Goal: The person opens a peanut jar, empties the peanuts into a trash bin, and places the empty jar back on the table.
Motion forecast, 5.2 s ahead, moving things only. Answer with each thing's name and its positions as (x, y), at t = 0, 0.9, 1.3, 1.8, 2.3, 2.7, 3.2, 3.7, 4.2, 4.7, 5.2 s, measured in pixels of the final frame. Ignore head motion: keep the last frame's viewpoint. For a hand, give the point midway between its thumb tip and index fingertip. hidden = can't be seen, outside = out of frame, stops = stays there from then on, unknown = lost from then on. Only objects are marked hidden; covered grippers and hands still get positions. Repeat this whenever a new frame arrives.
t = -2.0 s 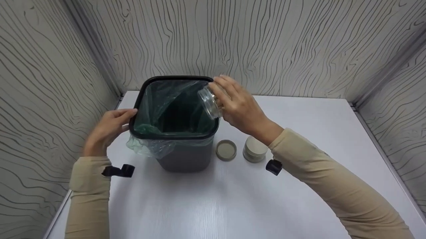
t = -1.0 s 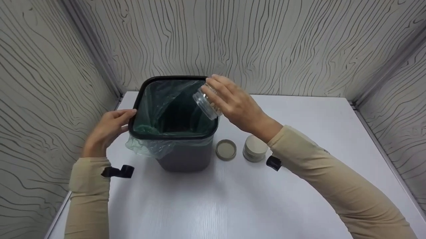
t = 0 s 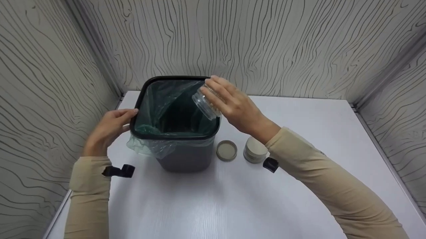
open clear jar: (209, 101) (207, 104) (208, 102) (206, 103) (206, 103) (204, 105) (202, 106) (200, 107) (199, 102) (201, 104) (205, 104)
right hand: (217, 97) (213, 102) (212, 101) (211, 103) (211, 102) (209, 103) (203, 107) (199, 112) (195, 107) (199, 109) (209, 105)

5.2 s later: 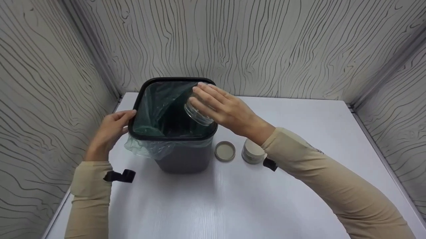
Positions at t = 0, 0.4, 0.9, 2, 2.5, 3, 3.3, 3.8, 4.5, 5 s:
open clear jar: (202, 106) (208, 105) (215, 104) (238, 116) (239, 126) (241, 136) (240, 142) (238, 149) (235, 155) (233, 160)
left hand: (142, 118) (141, 117) (141, 116) (139, 117) (134, 122) (133, 129) (135, 135) (138, 146) (149, 165) (169, 180)
right hand: (206, 106) (216, 102) (223, 102) (245, 121) (246, 130) (245, 140) (243, 147) (241, 155) (238, 161) (237, 166)

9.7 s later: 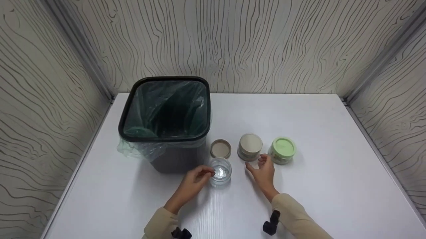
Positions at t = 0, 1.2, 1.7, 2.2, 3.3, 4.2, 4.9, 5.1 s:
jar with beige lid: (250, 147) (250, 147) (250, 146) (250, 148) (252, 150) (249, 152) (246, 156) (245, 158)
left hand: (218, 178) (226, 172) (227, 172) (227, 172) (228, 171) (230, 168) (233, 164) (234, 164)
right hand: (258, 166) (256, 155) (256, 154) (256, 155) (257, 156) (256, 159) (251, 162) (250, 163)

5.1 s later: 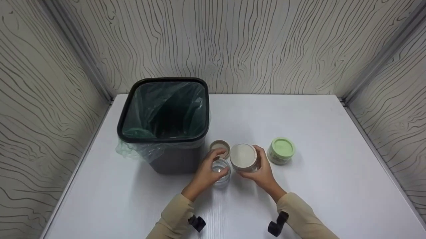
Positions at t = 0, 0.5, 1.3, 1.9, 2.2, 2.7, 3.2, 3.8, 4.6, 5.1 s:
jar with beige lid: (244, 159) (239, 161) (234, 166) (238, 164) (238, 164) (237, 164) (238, 158) (239, 159) (239, 162) (239, 158)
left hand: (233, 164) (237, 166) (241, 170) (245, 169) (246, 169) (245, 169) (245, 161) (247, 162) (245, 164) (247, 160)
right hand: (249, 164) (244, 167) (240, 173) (242, 171) (244, 170) (243, 171) (246, 166) (247, 165) (244, 169) (246, 166)

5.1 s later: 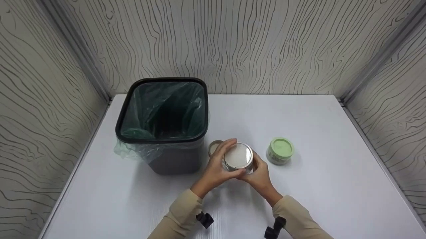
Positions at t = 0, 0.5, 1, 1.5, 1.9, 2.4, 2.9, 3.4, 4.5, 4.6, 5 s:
jar with beige lid: (238, 158) (240, 159) (240, 162) (240, 159) (240, 161) (239, 162) (239, 162) (239, 166) (243, 166) stops
left hand: (246, 161) (246, 163) (246, 164) (248, 162) (247, 163) (247, 166) (248, 164) (246, 169) (250, 170) stops

